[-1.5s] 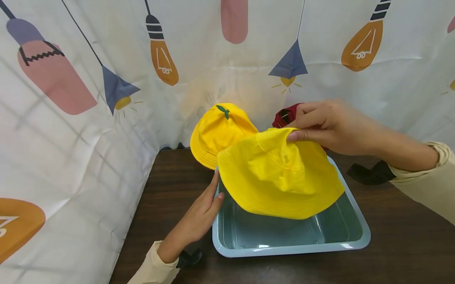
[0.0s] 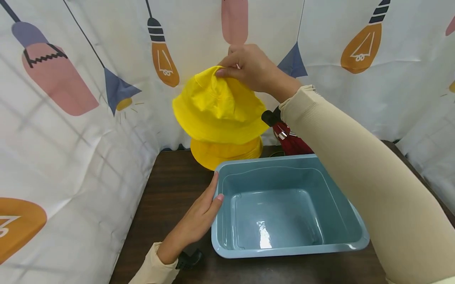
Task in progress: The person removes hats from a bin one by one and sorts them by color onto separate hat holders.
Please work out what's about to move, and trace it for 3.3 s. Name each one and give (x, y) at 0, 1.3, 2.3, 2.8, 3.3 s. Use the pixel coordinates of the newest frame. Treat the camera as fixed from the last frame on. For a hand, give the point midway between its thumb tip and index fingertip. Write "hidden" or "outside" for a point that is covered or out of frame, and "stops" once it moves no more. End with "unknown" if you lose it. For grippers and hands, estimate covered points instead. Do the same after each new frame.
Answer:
plain yellow bucket hat: (220, 106) (225, 128) stops
left hand: (213, 184) (193, 153) (197, 112) (196, 123) (197, 123)
right hand: (209, 70) (233, 92) (237, 121) (240, 131) (240, 132)

